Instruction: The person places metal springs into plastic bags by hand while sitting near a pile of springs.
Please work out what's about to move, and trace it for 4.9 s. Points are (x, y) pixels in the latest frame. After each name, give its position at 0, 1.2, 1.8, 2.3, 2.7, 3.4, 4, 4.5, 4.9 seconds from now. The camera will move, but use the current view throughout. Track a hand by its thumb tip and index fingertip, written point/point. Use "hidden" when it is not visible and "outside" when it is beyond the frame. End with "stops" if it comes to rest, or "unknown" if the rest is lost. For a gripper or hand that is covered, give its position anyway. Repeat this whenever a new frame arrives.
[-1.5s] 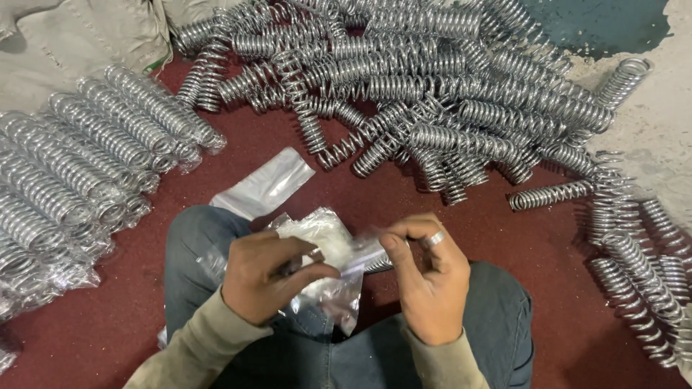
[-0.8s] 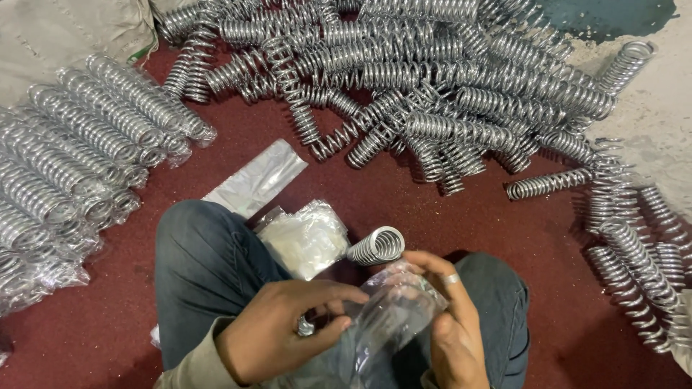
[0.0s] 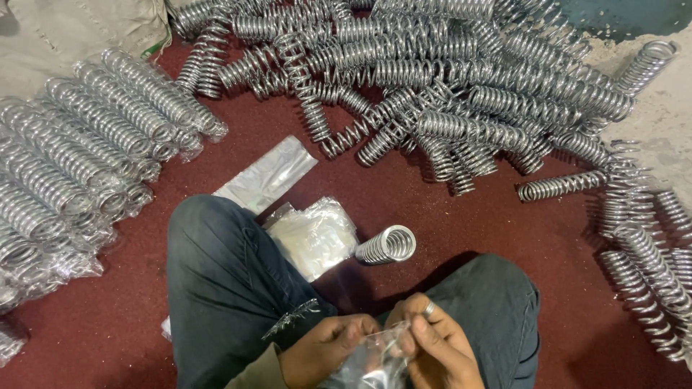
chrome coil spring: (386, 245) (386, 245) (391, 249) (371, 258) (367, 312) (165, 111) (73, 121) stops
clear plastic bag: (373, 357) (374, 271) (390, 240) (369, 252) (370, 306) (167, 111) (73, 121) stops
chrome coil spring: (368, 122) (368, 122) (368, 122) (368, 122) (368, 122) (368, 122) (368, 122) (375, 120) (356, 176)
left hand: (357, 328)/(378, 345) (361, 239)/(367, 243) (365, 270)/(360, 231) (376, 316)/(353, 251) (411, 304)/(406, 297) (172, 152)/(210, 135) (323, 167)/(335, 136) (314, 184)/(348, 143) (360, 220)/(354, 194)
right hand: (411, 319)/(412, 333) (397, 235)/(389, 245) (372, 283)/(381, 270) (375, 293)/(372, 261) (385, 299)/(388, 298) (371, 331)/(376, 291) (353, 353)/(356, 318) (365, 314)/(363, 282) (369, 303)/(379, 259)

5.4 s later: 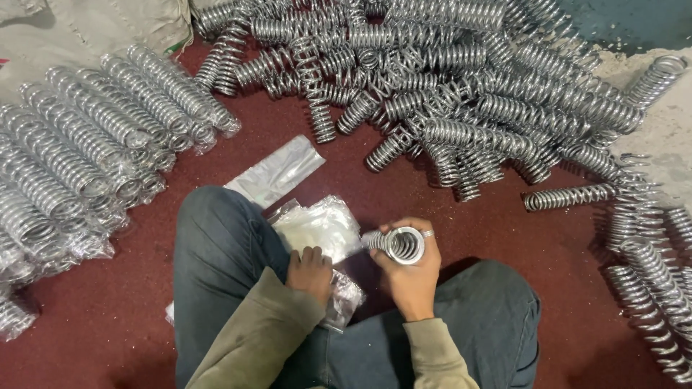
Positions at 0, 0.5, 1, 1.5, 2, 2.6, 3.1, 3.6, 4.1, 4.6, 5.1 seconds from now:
chrome coil spring: (394, 244) (395, 239) (395, 239) (395, 239) (395, 239) (391, 244) (395, 250) (385, 254) (386, 308) (173, 82) (123, 84)
clear plastic bag: (337, 299) (351, 307) (375, 318) (393, 345) (373, 315) (393, 250) (390, 246) (384, 249) (384, 305) (173, 82) (123, 84)
left hand: (339, 257)/(328, 260) (349, 288)/(348, 257) (371, 306)/(352, 317) (404, 308)/(408, 294) (375, 246)/(374, 268) (371, 232)/(370, 238) (379, 270)/(375, 233) (384, 298)/(371, 248) (414, 323)/(414, 289) (196, 117)/(198, 88) (332, 123)/(300, 101)
right hand: (368, 251)/(392, 229) (341, 291)/(362, 232) (429, 272)/(420, 281) (407, 291)/(418, 297) (406, 274)/(403, 281) (376, 245)/(383, 236) (397, 265)/(398, 242) (400, 267)/(389, 254) (401, 308)/(403, 263) (379, 324)/(383, 300) (364, 325)/(373, 296)

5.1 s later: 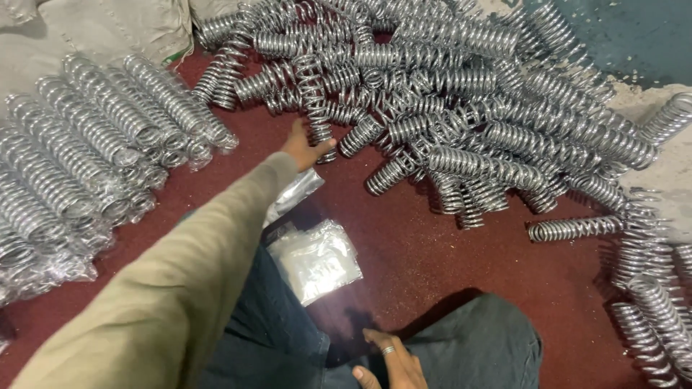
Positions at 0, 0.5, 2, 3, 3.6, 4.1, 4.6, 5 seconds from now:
chrome coil spring: (316, 108) (398, 235) (387, 280) (387, 280) (391, 266) (389, 271) (374, 246) (370, 305)
clear plastic bag: hidden hidden (312, 340) (345, 352) (381, 280) (386, 270) (374, 243) (370, 307)
left hand: (331, 143)/(298, 118) (361, 259)/(374, 231) (342, 344)/(342, 321) (365, 279)/(364, 306) (366, 256)/(365, 263) (354, 277)/(361, 256) (373, 298)/(354, 267) (379, 296)/(398, 284)
right hand: (354, 364)/(365, 329) (393, 261)/(422, 235) (384, 325)/(386, 325) (398, 320)/(392, 332) (400, 267)/(402, 261) (381, 292)/(382, 276) (355, 319)/(375, 271) (365, 320)/(360, 316)

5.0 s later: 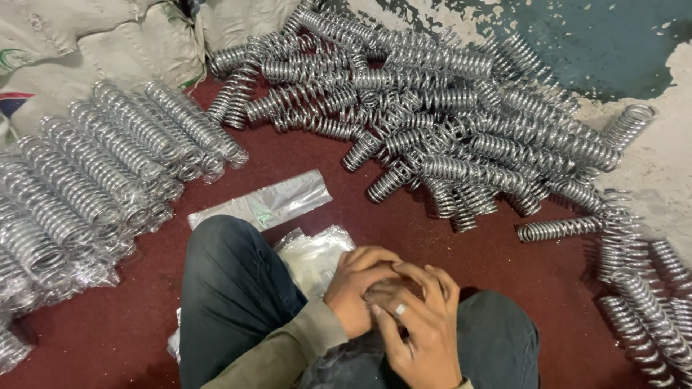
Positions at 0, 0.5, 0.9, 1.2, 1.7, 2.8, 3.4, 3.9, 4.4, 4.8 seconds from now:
chrome coil spring: (381, 294) (364, 292) (172, 111) hidden hidden hidden hidden hidden hidden hidden
clear plastic bag: (381, 294) (364, 292) (172, 111) hidden hidden hidden hidden hidden hidden hidden
chrome coil spring: (409, 164) (409, 164) (409, 164) (409, 164) (409, 164) (409, 164) (409, 164) (429, 233) (424, 257) (426, 259)
clear plastic bag: (365, 355) (365, 355) (365, 355) hidden hidden hidden hidden (366, 331) (389, 326) (437, 364)
stack of bagged springs: (92, 194) (92, 194) (92, 194) (92, 194) (101, 151) outside (116, 270) stops
left hand: (388, 288)/(404, 276) (375, 317)/(378, 282) (211, 154)/(204, 116) (204, 127)/(196, 121) (190, 149)/(189, 124) (87, 254)/(90, 242) (266, 284)/(275, 273) (373, 360)/(360, 318) (344, 339)/(361, 341) (369, 351)/(388, 357)
right hand: (379, 301)/(374, 299) (383, 304)/(389, 277) (381, 344)/(386, 329) (319, 275)/(319, 265) (322, 222)/(331, 207) (341, 208)/(356, 196) (362, 217)/(382, 221) (398, 253)/(414, 229) (402, 265)/(420, 236) (445, 300)/(434, 290)

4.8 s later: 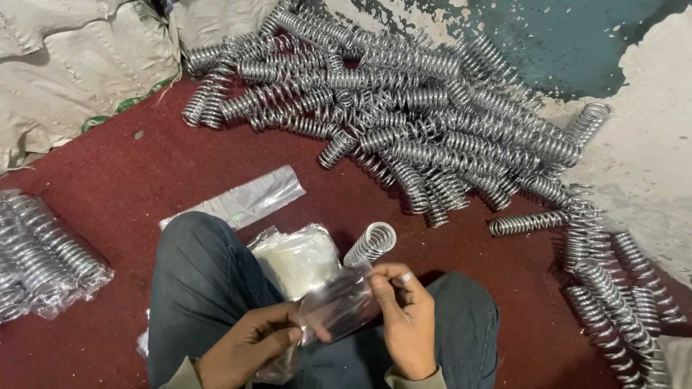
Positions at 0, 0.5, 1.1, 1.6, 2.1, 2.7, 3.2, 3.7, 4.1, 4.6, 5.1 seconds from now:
chrome coil spring: (370, 245) (370, 245) (370, 245) (370, 245) (370, 245) (370, 245) (371, 245) (372, 242) (359, 300) (359, 332) (93, 199)
clear plastic bag: (324, 316) (294, 253) (343, 345) (329, 309) (328, 293) (317, 289) (382, 235) (375, 236) (358, 296) (358, 332) (93, 199)
left hand: (305, 324)/(325, 330) (295, 277)/(303, 275) (370, 315)/(367, 315) (356, 258)/(356, 273) (365, 221)/(363, 233) (371, 233)/(375, 236) (347, 245)/(342, 250) (367, 273)/(359, 251) (367, 315)/(359, 269) (383, 348)/(382, 312) (154, 245)/(135, 209)
right hand: (376, 276)/(370, 268) (381, 317)/(381, 317) (397, 301)/(404, 314) (380, 290)/(376, 295) (398, 227)/(387, 231) (396, 242)/(390, 247) (377, 259)/(377, 253) (363, 283)/(370, 260) (367, 286)/(363, 284) (370, 324)/(367, 284) (343, 361)/(344, 328)

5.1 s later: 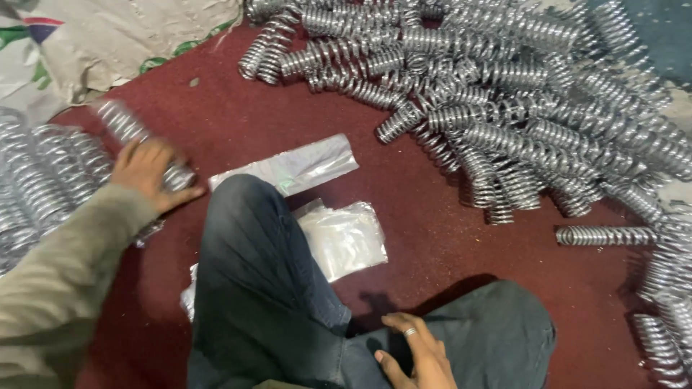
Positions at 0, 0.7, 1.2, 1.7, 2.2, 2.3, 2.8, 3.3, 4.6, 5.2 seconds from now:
chrome coil spring: (146, 146) (129, 165) stops
clear plastic bag: (146, 146) (129, 163) stops
chrome coil spring: (422, 105) (424, 108) (423, 244) (417, 247) (428, 257) (428, 257) (428, 257) (428, 257) (428, 257) (435, 271)
clear plastic bag: hidden hidden hidden (316, 144) (341, 278) (340, 296) (381, 359) (409, 333) (407, 261) (417, 274)
left hand: (200, 200)/(184, 161) (405, 145)/(397, 122) (364, 185)/(359, 186) (298, 125)/(307, 107) (342, 286)/(336, 279) (343, 315)/(337, 307) (402, 338)/(402, 343) (421, 228)/(417, 242) (370, 262)/(364, 246) (383, 260)/(385, 268)
right hand: (378, 353)/(382, 319) (394, 328)/(396, 303) (402, 219)/(438, 213) (391, 244)/(435, 217) (454, 263)/(447, 254) (442, 283)/(439, 273) (443, 326)/(440, 337) (454, 245)/(444, 245) (407, 251)/(415, 237) (405, 261)/(407, 248)

